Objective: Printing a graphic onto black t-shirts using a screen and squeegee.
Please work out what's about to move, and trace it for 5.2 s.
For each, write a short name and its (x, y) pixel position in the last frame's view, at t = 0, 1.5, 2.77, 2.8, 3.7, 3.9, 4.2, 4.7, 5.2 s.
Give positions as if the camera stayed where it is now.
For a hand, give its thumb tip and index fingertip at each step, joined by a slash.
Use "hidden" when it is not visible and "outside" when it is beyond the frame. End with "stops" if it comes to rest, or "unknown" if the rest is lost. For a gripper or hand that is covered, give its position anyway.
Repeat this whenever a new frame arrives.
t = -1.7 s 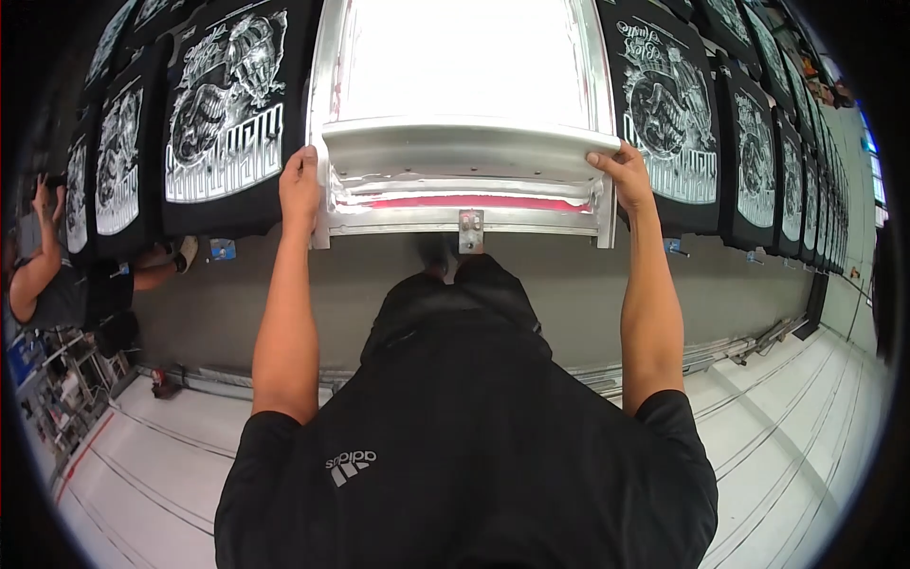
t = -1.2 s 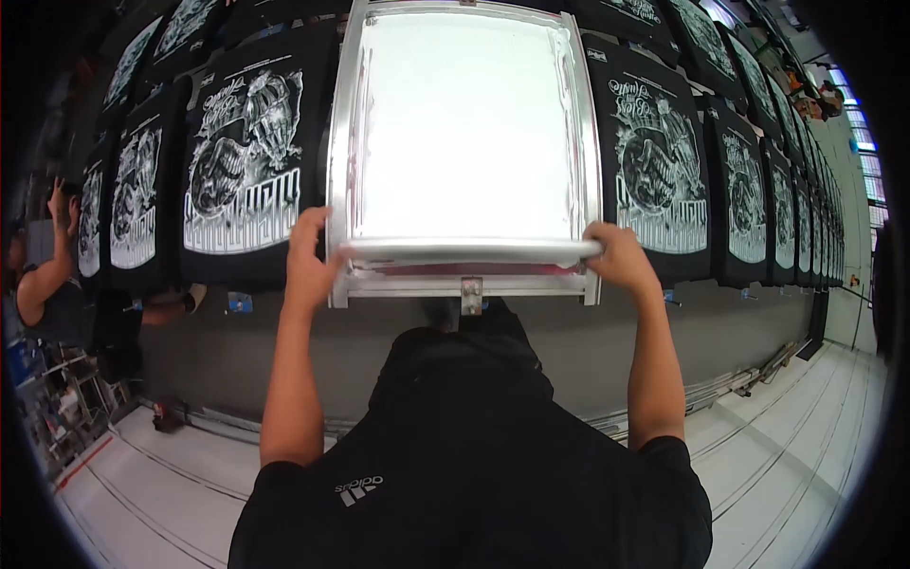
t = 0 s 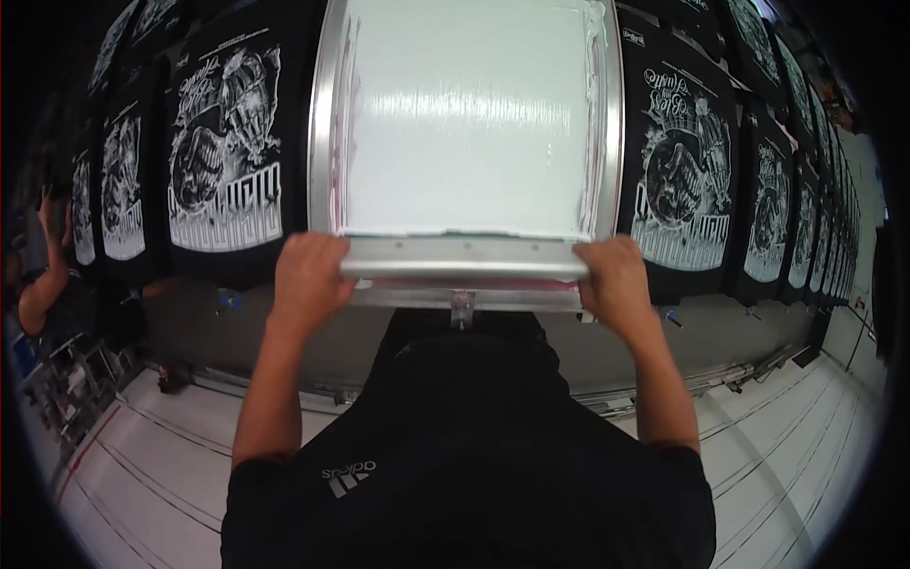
metal-handled squeegee: (465, 257) (461, 239) (461, 198) (459, 234) (477, 22) outside outside outside (472, 284)
left hand: (344, 275)/(344, 248) (337, 258)/(341, 225) (334, 184)/(339, 158) (331, 247)/(340, 218) (387, 20)/(381, 6) outside (402, 167)/(397, 165) (469, 338)/(455, 350) (476, 319)/(469, 327)
right hand: (592, 273)/(581, 251) (592, 256)/(577, 231) (598, 197)/(582, 171) (593, 254)/(574, 227) (588, 47)/(574, 28) (584, 9)/outside outside outside (530, 297)/(515, 282)

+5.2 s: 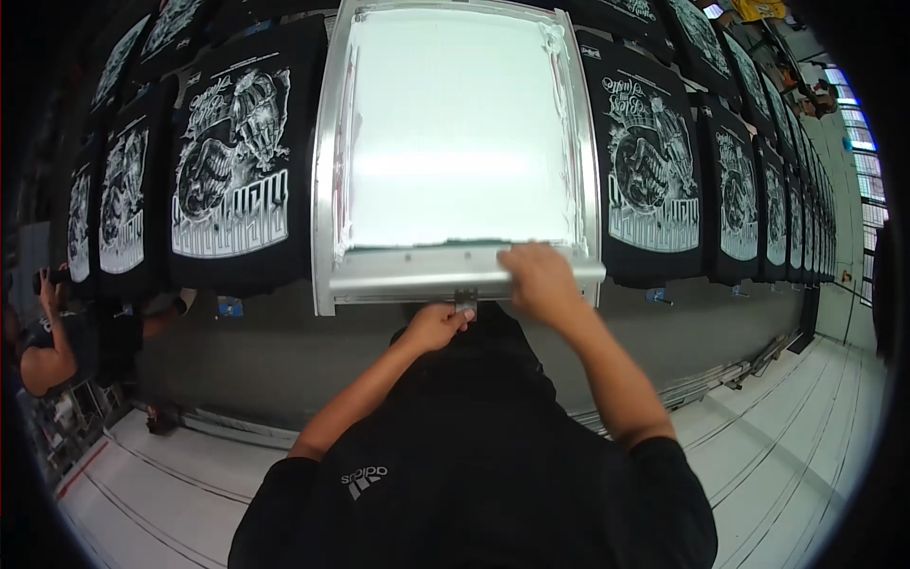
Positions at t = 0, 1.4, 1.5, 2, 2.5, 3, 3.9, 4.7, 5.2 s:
aluminum-framed printing screen: (458, 139) (611, 156) (625, 156) (626, 156) (629, 163) stops
metal-handled squeegee: (468, 269) (634, 248) (645, 247) (649, 232) (645, 230) (640, 229) (673, 255) (637, 108) (686, 233)
left hand: (472, 314)/(466, 325) (512, 240)/(499, 231) (539, 241)/(524, 233) (553, 228)/(534, 224) (554, 221)/(536, 217) (560, 224)/(541, 220) (640, 259)/(643, 248) (585, 104)/(589, 87) (640, 244)/(644, 227)
right hand: (523, 275)/(507, 262) (706, 266)/(705, 250) (712, 265)/(711, 250) (713, 245)/(710, 233) (708, 245)/(705, 233) (712, 244)/(707, 232) (716, 270)/(709, 260) (678, 126)/(674, 117) (735, 240)/(731, 225)

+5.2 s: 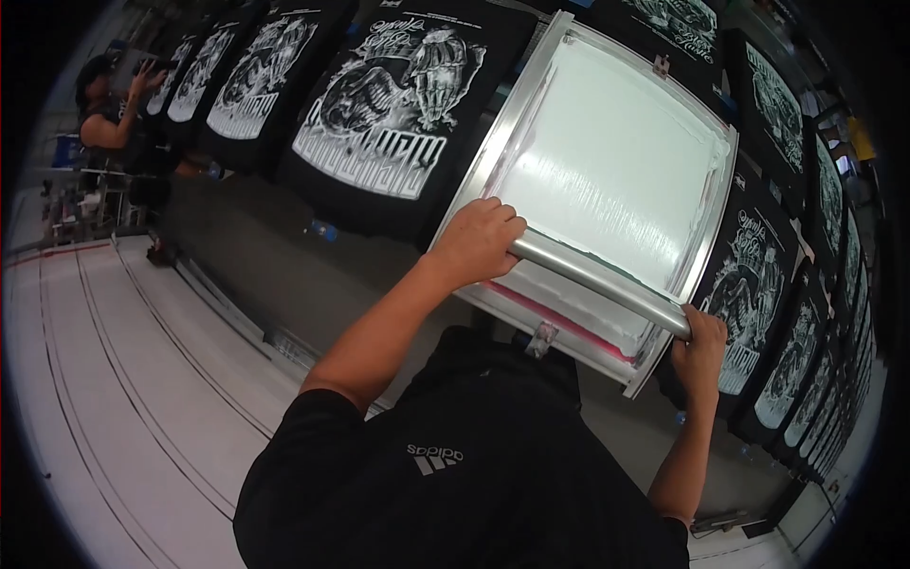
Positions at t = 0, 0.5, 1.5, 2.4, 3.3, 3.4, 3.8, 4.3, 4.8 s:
metal-handled squeegee: (594, 277) (582, 306) (554, 325) (654, 89) (583, 272) (609, 209) (649, 94) (559, 320) (617, 189)
left hand: (508, 253)/(517, 233) (491, 278)/(495, 259) (461, 291)/(476, 275) (589, 63)/(586, 49) (482, 241)/(502, 223) (517, 172)/(535, 158) (581, 70)/(580, 48) (465, 289)/(484, 271) (530, 150)/(545, 135)
right hand: (688, 337)/(689, 312) (674, 367)/(677, 345) (626, 379)/(628, 357) (715, 149)/(710, 132) (648, 331)/(652, 308) (672, 274)/(674, 252) (714, 150)/(708, 130) (635, 372)/(634, 347) (681, 252)/(681, 233)

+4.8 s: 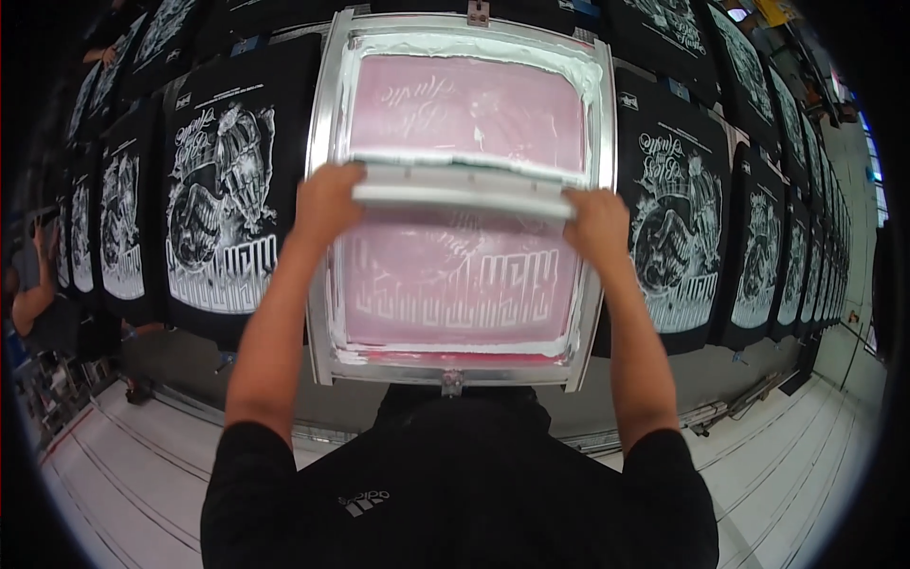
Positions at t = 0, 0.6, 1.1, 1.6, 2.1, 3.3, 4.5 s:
aluminum-framed printing screen: (464, 191) (464, 191) (458, 194) (463, 179) (453, 168) (647, 223) (651, 223)
metal-handled squeegee: (466, 189) (465, 7) (423, 21) (459, 327) (448, 357) (660, 323) (654, 328)
left hand: (355, 196)/(361, 172) (369, 109)/(353, 95) (456, 402)/(450, 409) (465, 385)/(451, 395) (457, 385)/(435, 386) (559, 324)/(547, 309) (596, 327)/(583, 303)
right hand: (575, 219)/(568, 198) (592, 45)/(574, 25) (511, 34)/(493, 19) (520, 336)/(499, 318) (538, 372)/(535, 345) (719, 341)/(722, 327) (715, 339)/(717, 329)

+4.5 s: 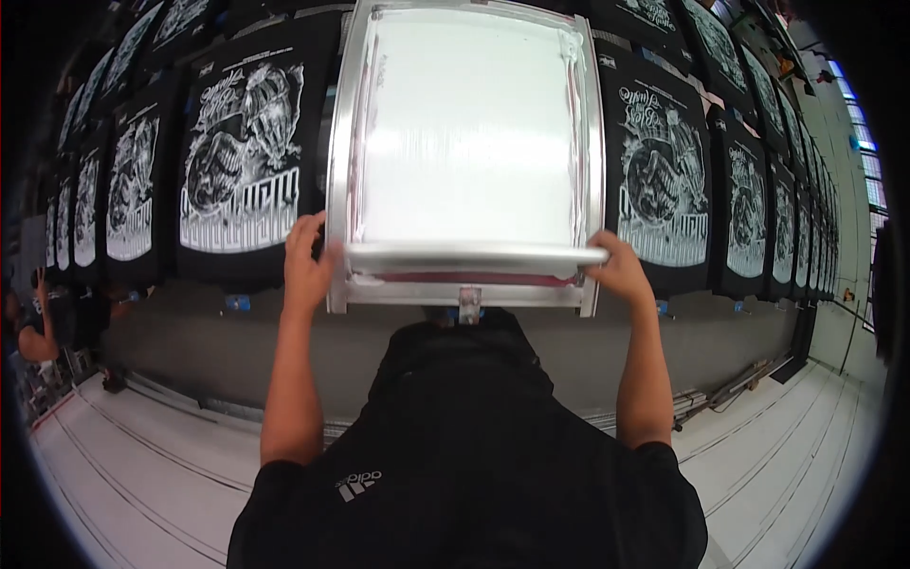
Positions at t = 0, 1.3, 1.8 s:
metal-handled squeegee: (476, 257) (473, 281) (472, 232)
left hand: (337, 240)/(322, 217) (366, 301)/(368, 278) (364, 248)/(373, 225)
right hand: (589, 270)/(588, 254) (583, 290)/(573, 271) (574, 255)/(564, 233)

